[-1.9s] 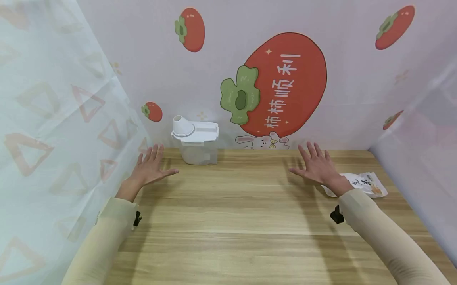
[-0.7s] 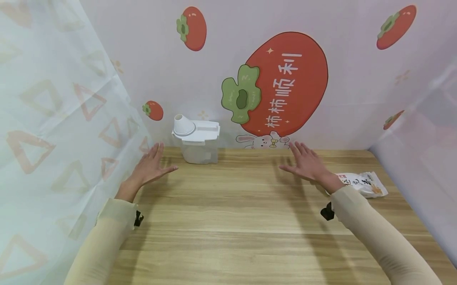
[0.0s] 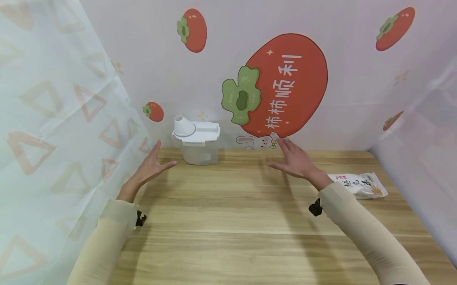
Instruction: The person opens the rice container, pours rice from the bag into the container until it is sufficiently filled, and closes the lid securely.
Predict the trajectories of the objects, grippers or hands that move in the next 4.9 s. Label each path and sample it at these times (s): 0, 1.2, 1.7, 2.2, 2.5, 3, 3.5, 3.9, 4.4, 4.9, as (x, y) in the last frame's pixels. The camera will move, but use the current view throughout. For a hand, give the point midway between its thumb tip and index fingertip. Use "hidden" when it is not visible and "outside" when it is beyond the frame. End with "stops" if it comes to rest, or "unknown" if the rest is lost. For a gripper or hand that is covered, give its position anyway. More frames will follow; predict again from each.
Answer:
left hand: (166, 151) (168, 145) (170, 141) (174, 137) (176, 136) (177, 134) (179, 131) (181, 131) stops
right hand: (273, 150) (242, 144) (234, 139) (225, 138) (220, 137) (214, 133) (209, 132) stops

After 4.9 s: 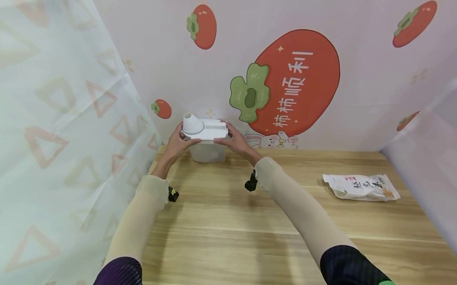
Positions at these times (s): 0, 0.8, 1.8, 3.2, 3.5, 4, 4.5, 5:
translucent rice container with white lid: (206, 139) (217, 140) (242, 148) (252, 160) stops
left hand: (191, 129) (203, 129) (229, 140) (237, 153) (237, 153) (236, 152) (238, 148) (240, 150)
right hand: (217, 129) (230, 130) (256, 139) (267, 153) (268, 153) (271, 150) (277, 153) (275, 155)

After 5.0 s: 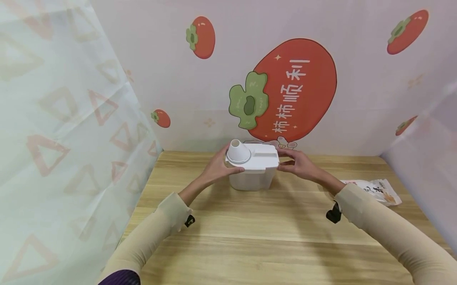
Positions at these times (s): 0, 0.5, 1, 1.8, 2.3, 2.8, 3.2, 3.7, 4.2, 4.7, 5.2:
left hand: (240, 156) (240, 156) (240, 156) (240, 156) (240, 156) (239, 156) (237, 155) (239, 158) (237, 153) (236, 148) (235, 147)

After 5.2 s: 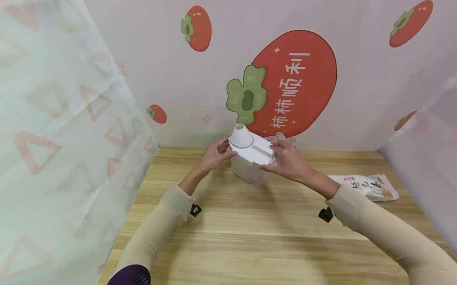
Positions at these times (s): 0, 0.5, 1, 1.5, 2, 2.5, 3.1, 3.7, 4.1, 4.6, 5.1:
left hand: (233, 143) (238, 147) (244, 150) (242, 146) (240, 145) (240, 144) (241, 146) (242, 149) stops
right hand: (266, 159) (273, 152) (268, 153) (265, 156) (259, 159) (255, 163) (262, 159) (269, 153) (265, 156) stops

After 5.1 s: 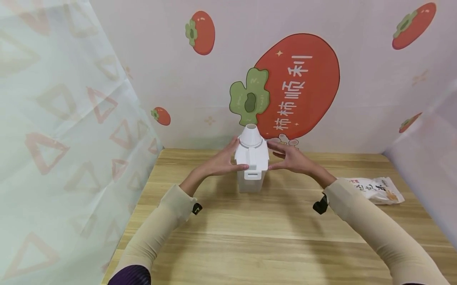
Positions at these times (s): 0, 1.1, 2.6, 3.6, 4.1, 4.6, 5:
right hand: (268, 156) (266, 153) (269, 152) (272, 151) (271, 150) (266, 141) (257, 139)

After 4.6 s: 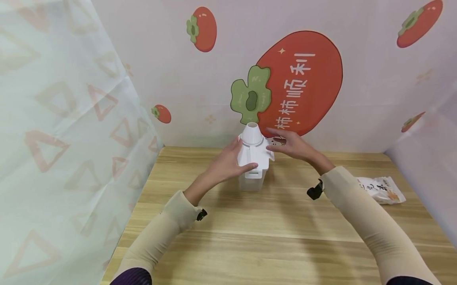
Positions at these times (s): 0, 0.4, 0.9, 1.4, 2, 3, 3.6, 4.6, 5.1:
left hand: (249, 151) (251, 153) (251, 153) (248, 151) (240, 150) (248, 152) (244, 151) stops
right hand: (267, 140) (258, 138) (258, 137) (262, 138) (269, 141) (267, 140) (267, 146) (269, 153) (271, 153)

